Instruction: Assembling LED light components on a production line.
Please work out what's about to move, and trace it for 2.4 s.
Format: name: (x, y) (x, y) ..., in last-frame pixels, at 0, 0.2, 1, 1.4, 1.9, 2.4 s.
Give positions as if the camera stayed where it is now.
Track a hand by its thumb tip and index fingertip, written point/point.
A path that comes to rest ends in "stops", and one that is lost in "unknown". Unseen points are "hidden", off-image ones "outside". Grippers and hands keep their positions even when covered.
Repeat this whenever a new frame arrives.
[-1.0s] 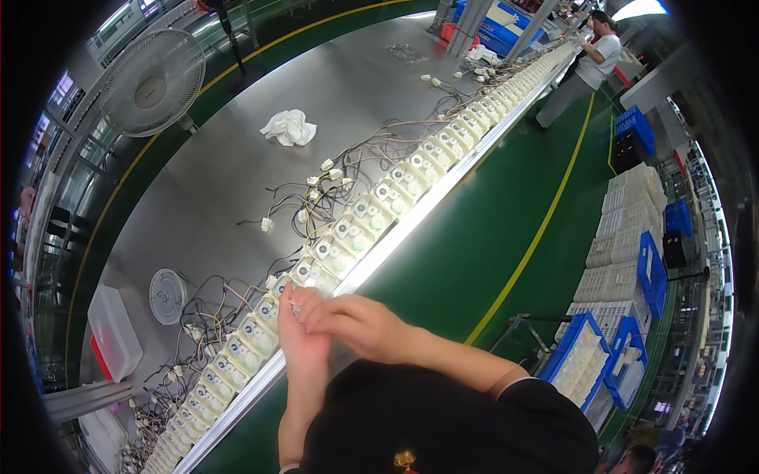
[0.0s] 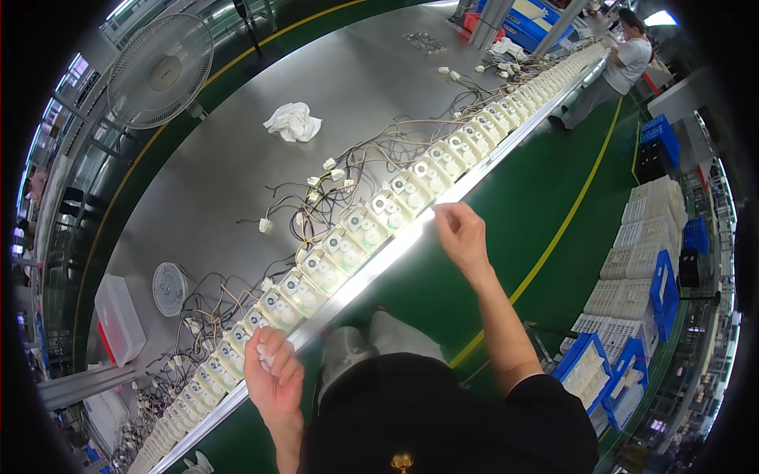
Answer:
right hand: (440, 214)/(439, 211) (429, 205)/(430, 199) (423, 204)/(427, 198) (431, 203)/(435, 195) (457, 201)/(458, 195) (445, 189)/(447, 184)

